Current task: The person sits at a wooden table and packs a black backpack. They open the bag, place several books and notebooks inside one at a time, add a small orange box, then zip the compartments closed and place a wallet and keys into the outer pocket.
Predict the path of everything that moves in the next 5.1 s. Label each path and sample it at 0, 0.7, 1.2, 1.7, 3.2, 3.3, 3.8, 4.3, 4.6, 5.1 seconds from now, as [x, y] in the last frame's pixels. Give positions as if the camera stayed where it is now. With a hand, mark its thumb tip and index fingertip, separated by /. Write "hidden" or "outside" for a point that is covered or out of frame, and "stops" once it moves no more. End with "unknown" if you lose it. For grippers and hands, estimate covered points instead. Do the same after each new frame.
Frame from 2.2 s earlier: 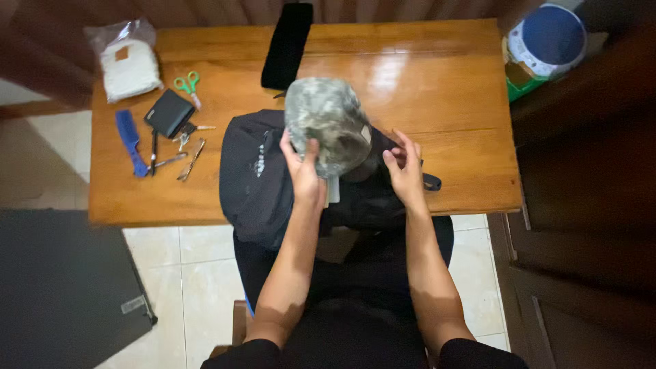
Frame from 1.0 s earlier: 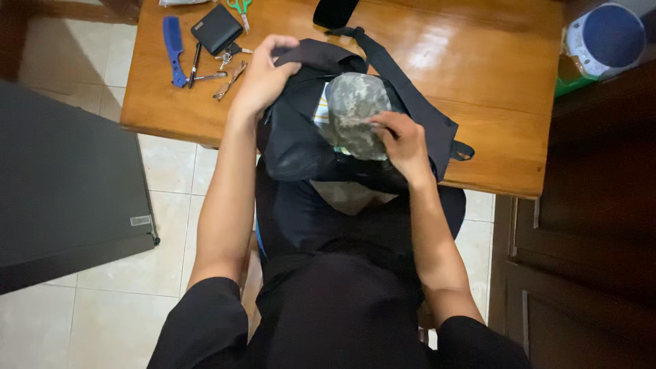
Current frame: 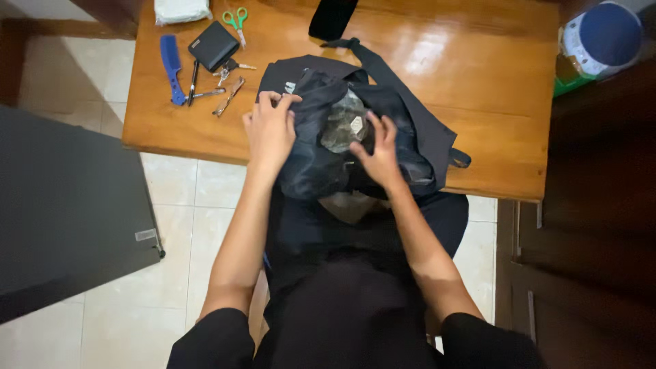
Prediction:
black backpack with white lettering: [348, 128] [339, 113] [338, 114] [349, 122] [369, 141] [369, 141] [372, 140] [373, 144] [378, 143] [368, 142]
long black pouch: [334, 14] [334, 14] outside [330, 64] [354, 171] [359, 169] [366, 177] hidden hidden hidden
left hand: [295, 113]/[298, 97] [331, 88]/[322, 62] [324, 94]/[316, 67] [333, 87]/[306, 58] [338, 191]/[351, 185] [335, 193]/[347, 189] [355, 211]/[364, 204] [318, 165]/[313, 137] [423, 170]/[413, 126] [370, 113]/[371, 88]
right hand: [353, 144]/[369, 116] [342, 48]/[340, 38] [340, 27]/[341, 21] [358, 130]/[366, 93] [356, 176]/[348, 158] [361, 176]/[366, 153] [385, 179]/[387, 171] [401, 174]/[398, 163] [409, 187]/[429, 156] [444, 152]/[452, 141]

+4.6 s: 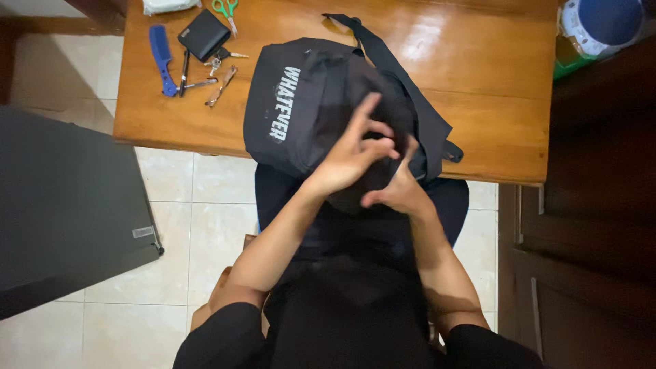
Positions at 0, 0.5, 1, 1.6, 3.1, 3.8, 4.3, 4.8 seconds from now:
black backpack with white lettering: [343, 118] [338, 120] [345, 118] [346, 119] [345, 116] [350, 116] [361, 125] [375, 132]
left hand: [384, 143]/[375, 99] [332, 86]/[330, 59] [342, 85]/[347, 74] [340, 91]/[342, 93] [351, 70]/[354, 51] [370, 58]/[379, 47] [415, 80]/[423, 81] [466, 147]/[472, 140]
right hand: [372, 162]/[393, 129] [417, 130]/[426, 118] [376, 59]/[370, 54] [355, 74]/[358, 65] [389, 60]/[384, 56] [437, 98]/[437, 97] [446, 129]/[443, 128] [482, 155]/[482, 154]

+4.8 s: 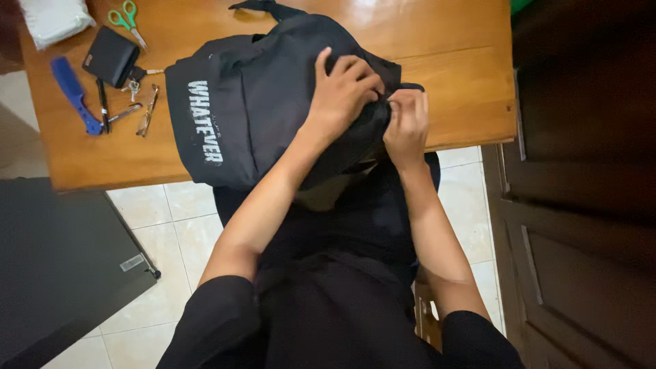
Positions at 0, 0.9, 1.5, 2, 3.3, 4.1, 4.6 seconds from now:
black backpack with white lettering: [282, 103] [293, 114] [290, 112] [281, 112] [289, 77] [283, 78] [269, 71]
left hand: [377, 96]/[381, 88] [364, 80]/[367, 79] [346, 113]/[340, 111] [319, 104]/[321, 78] [244, 112]/[229, 103] [285, 113]/[252, 98] [258, 115]/[243, 110]
right hand: [393, 102]/[393, 100] [358, 149]/[364, 146] [344, 142]/[348, 140] [319, 153]/[322, 148] [293, 152]/[296, 106] [304, 120]/[322, 91] [238, 107]/[245, 101]

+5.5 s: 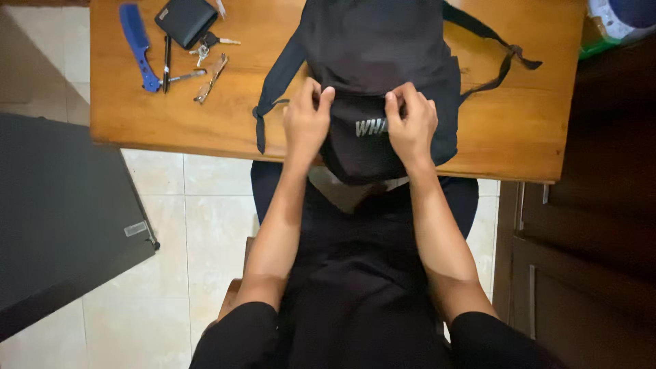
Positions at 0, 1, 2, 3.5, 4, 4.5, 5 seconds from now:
black backpack with white lettering: [379, 82] [375, 73] [347, 101] [282, 88] [317, 83] [348, 102] [340, 97]
folded eyeglasses: [211, 79] [211, 79] [211, 79] [243, 48] [340, 82] [373, 95] hidden
left hand: [330, 85]/[314, 90] [345, 84]/[335, 82] [303, 124]/[288, 134] [221, 80]/[208, 73] [318, 124]/[302, 97] [313, 134]/[311, 111] [269, 129]/[266, 114]
right hand: [389, 93]/[393, 101] [432, 92]/[440, 85] [335, 156]/[331, 152] [234, 88]/[227, 55] [331, 82]/[336, 69] [375, 97]/[399, 75] [294, 107]/[278, 98]

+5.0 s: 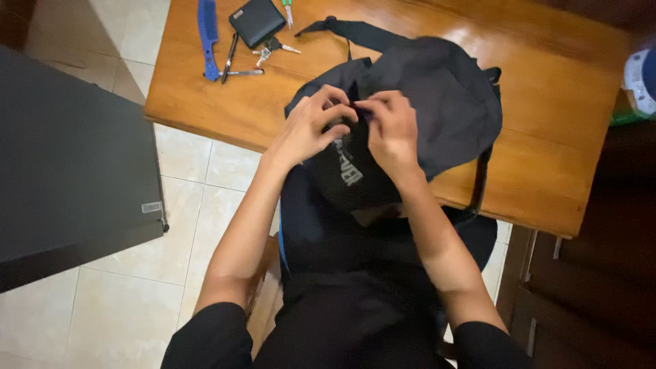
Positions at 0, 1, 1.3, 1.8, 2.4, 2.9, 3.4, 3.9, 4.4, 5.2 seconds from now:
black backpack with white lettering: [400, 121] [407, 110] [407, 110] [407, 110] [402, 117] [393, 119] [393, 119] [393, 119] [386, 128] [393, 127]
clear and black pen: [244, 73] [250, 56] [254, 45] [343, 79] [369, 110] hidden hidden hidden hidden hidden
slim black pen: [229, 57] [229, 57] [229, 57] [229, 57] [229, 57] [229, 57] [240, 50] [270, 48] [394, 69] hidden
left hand: [346, 132]/[348, 119] [223, 66]/[212, 52] [232, 54]/[224, 35] [327, 106]/[331, 108] [356, 152]/[360, 144] [280, 100]/[277, 93] [243, 72]/[229, 69] [269, 90]/[270, 90] [328, 135]/[339, 120] [313, 119]/[312, 109]
right hand: [372, 118]/[361, 107] [260, 60]/[263, 43] [257, 43]/[262, 32] [331, 102]/[329, 93] [363, 136]/[374, 91] [305, 119]/[300, 100] [249, 107]/[244, 93] [263, 69]/[273, 40] [383, 71]/[431, 36] [323, 119]/[320, 99]

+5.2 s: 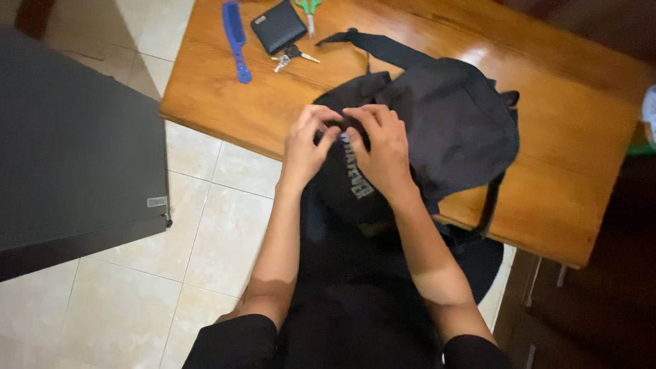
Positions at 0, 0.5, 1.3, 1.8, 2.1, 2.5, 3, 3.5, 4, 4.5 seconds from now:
black backpack with white lettering: [415, 138] [405, 107] [405, 107] [417, 130] [416, 130] [418, 130] stops
blue comb: [236, 40] [236, 40] [280, 44] [447, 71] [444, 94] hidden hidden hidden hidden hidden
bunch of keys: [291, 56] [291, 56] [291, 56] [291, 56] [291, 56] [291, 56] [291, 56] [294, 36] [297, 54] [335, 61]
left hand: [336, 130]/[336, 119] [247, 60]/[229, 58] [301, 99]/[304, 92] [366, 136]/[371, 117] [373, 152]/[375, 149] [382, 151]/[384, 149] [317, 87]/[311, 75] [291, 53]/[280, 49] [287, 53]/[293, 56] [299, 53]/[308, 60]
right hand: [350, 131]/[348, 111] [268, 110]/[266, 91] [291, 81]/[303, 41] [442, 75]/[516, 53] [441, 101]/[511, 72] [390, 151]/[387, 133] [333, 109]/[329, 94] [305, 83]/[304, 73] [305, 83]/[317, 37] [374, 86]/[370, 67]

